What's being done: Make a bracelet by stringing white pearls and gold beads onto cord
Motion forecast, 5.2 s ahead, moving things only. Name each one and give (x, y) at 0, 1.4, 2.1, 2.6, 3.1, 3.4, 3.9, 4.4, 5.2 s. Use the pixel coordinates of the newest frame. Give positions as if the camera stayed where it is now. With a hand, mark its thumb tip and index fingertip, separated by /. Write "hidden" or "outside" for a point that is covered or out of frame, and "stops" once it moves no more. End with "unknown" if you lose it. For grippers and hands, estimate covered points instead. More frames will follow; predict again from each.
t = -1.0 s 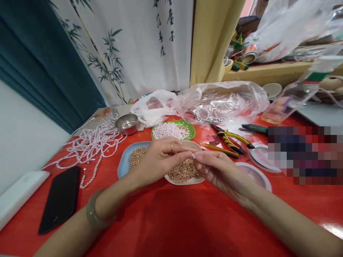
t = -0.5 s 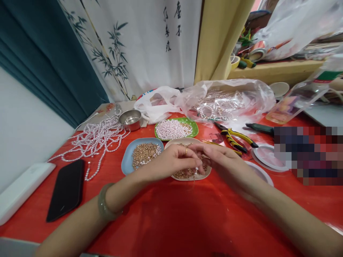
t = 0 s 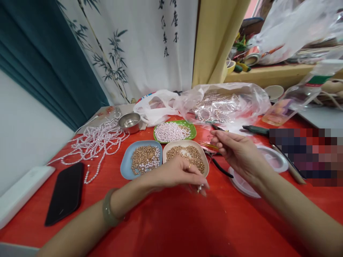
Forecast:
clear cord strung with pearls and gold beads: (200, 188) (192, 201) (189, 211) (192, 215) (191, 223) (190, 223) (191, 215) (196, 186) (194, 201)
left hand: (207, 182)/(210, 190) (163, 148)/(165, 150) (147, 158)/(149, 158) (172, 161)/(174, 164) (171, 152)/(174, 155) (173, 152)/(177, 153) (204, 179)/(211, 175) (204, 179)/(209, 188) (177, 157)/(182, 159)
right hand: (213, 133)/(211, 133) (222, 131)/(219, 130) (214, 136)/(215, 130) (213, 138)/(213, 135) (203, 144)/(200, 141) (201, 145)/(199, 142) (216, 135)/(214, 132) (249, 115)/(250, 112) (218, 137)/(215, 131)

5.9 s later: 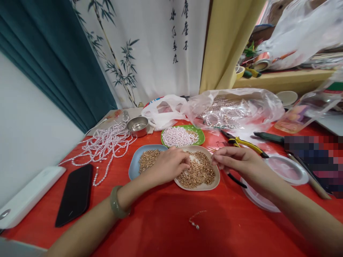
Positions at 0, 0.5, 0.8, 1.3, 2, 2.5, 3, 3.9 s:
clear cord strung with pearls and gold beads: (195, 223) (184, 233) (184, 234) (184, 235) (181, 239) (178, 238) (178, 239) (169, 256)
left hand: (188, 164)/(188, 167) (197, 158)/(198, 158) (201, 165)/(201, 163) (202, 166)/(201, 164) (197, 163)/(199, 155) (156, 163)/(158, 161) (166, 156)/(167, 156) (191, 172)/(189, 168)
right hand: (213, 157)/(213, 162) (201, 168)/(205, 175) (205, 169)/(209, 176) (209, 174)/(209, 178) (201, 170)/(203, 177) (201, 161)/(199, 155) (198, 162)/(199, 162) (194, 177)/(197, 182)

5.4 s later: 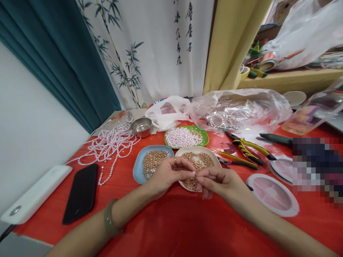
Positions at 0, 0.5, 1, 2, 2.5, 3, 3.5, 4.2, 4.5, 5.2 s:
clear cord strung with pearls and gold beads: (196, 178) (197, 178) (197, 177) (181, 233) (182, 220) (182, 234) stops
left hand: (196, 174)/(193, 171) (196, 177)/(194, 175) (196, 173)/(199, 174) (185, 171)/(187, 173) (191, 163)/(191, 167) (199, 164)/(199, 163) (200, 165)/(199, 164) stops
right hand: (195, 178)/(197, 184) (198, 182)/(198, 185) (195, 178)/(195, 177) (210, 157)/(208, 160) (217, 155)/(214, 155) (209, 171)/(209, 178) (207, 174)/(206, 181) stops

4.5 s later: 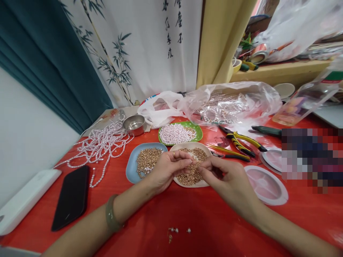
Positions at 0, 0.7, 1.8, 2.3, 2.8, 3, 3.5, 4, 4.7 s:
clear cord strung with pearls and gold beads: (176, 231) (176, 230) (172, 234) (171, 235) (168, 241) (169, 242) (171, 242) (171, 242) (167, 248)
left hand: (194, 161)/(193, 160) (195, 161)/(194, 160) (161, 153)/(163, 154) (162, 152)/(163, 153) (182, 156)/(183, 153) (184, 157)/(184, 156) (191, 168)/(188, 161) (191, 170)/(188, 164) (191, 166)/(192, 167)
right hand: (201, 169)/(201, 176) (201, 168)/(202, 177) (195, 159)/(195, 155) (195, 159)/(196, 159) (195, 166)/(194, 168) (195, 167)/(195, 173) (197, 172)/(197, 177) (197, 172)/(196, 179) (191, 172)/(192, 172)

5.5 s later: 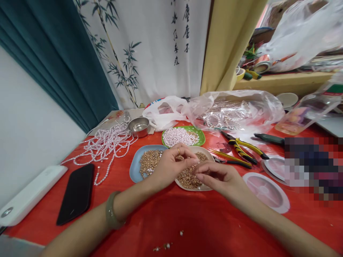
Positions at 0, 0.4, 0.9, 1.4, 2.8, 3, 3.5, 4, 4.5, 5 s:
clear cord strung with pearls and gold beads: (168, 245) (173, 230) (182, 217) (182, 226) (181, 234) (182, 234) (181, 235) (181, 236) (178, 240) (177, 239)
left hand: (199, 160)/(197, 165) (196, 167)/(201, 170) (192, 175)/(195, 180) (194, 162)/(196, 159) (195, 163)/(195, 162) (196, 163)/(195, 162) (196, 162)/(195, 162) (199, 165)/(198, 158) (198, 162)/(197, 163) (171, 159)/(173, 160)
right hand: (196, 175)/(197, 180) (204, 161)/(202, 162) (214, 153)/(210, 153) (207, 158)/(207, 158) (203, 170)/(202, 173) (203, 170)/(202, 173) (200, 168)/(199, 172) (200, 164)/(200, 170) (199, 165)/(197, 165) (199, 162)/(200, 166)

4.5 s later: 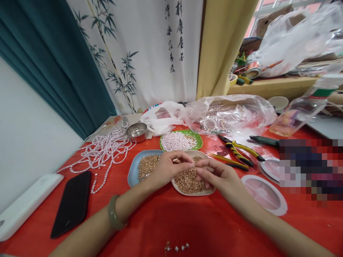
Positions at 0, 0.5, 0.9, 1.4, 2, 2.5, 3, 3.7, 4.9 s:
clear cord strung with pearls and gold beads: (177, 248) (176, 247) (175, 247) (173, 248) (174, 252) (176, 255) (176, 256) outside (180, 235)
left hand: (195, 166)/(194, 167) (169, 163)/(171, 165) (165, 174)/(165, 173) (165, 172)/(166, 172) (178, 166)/(178, 164) (189, 176)/(186, 172) (190, 180)/(186, 174) (192, 178)/(191, 177) (194, 184)/(197, 187)
right hand: (196, 170)/(195, 169) (197, 166)/(198, 170) (196, 167)/(199, 172) (194, 168)/(197, 174) (194, 176)/(195, 180) (196, 182)/(197, 190) (196, 185)/(197, 191) (190, 182)/(187, 180) (208, 159)/(207, 161)

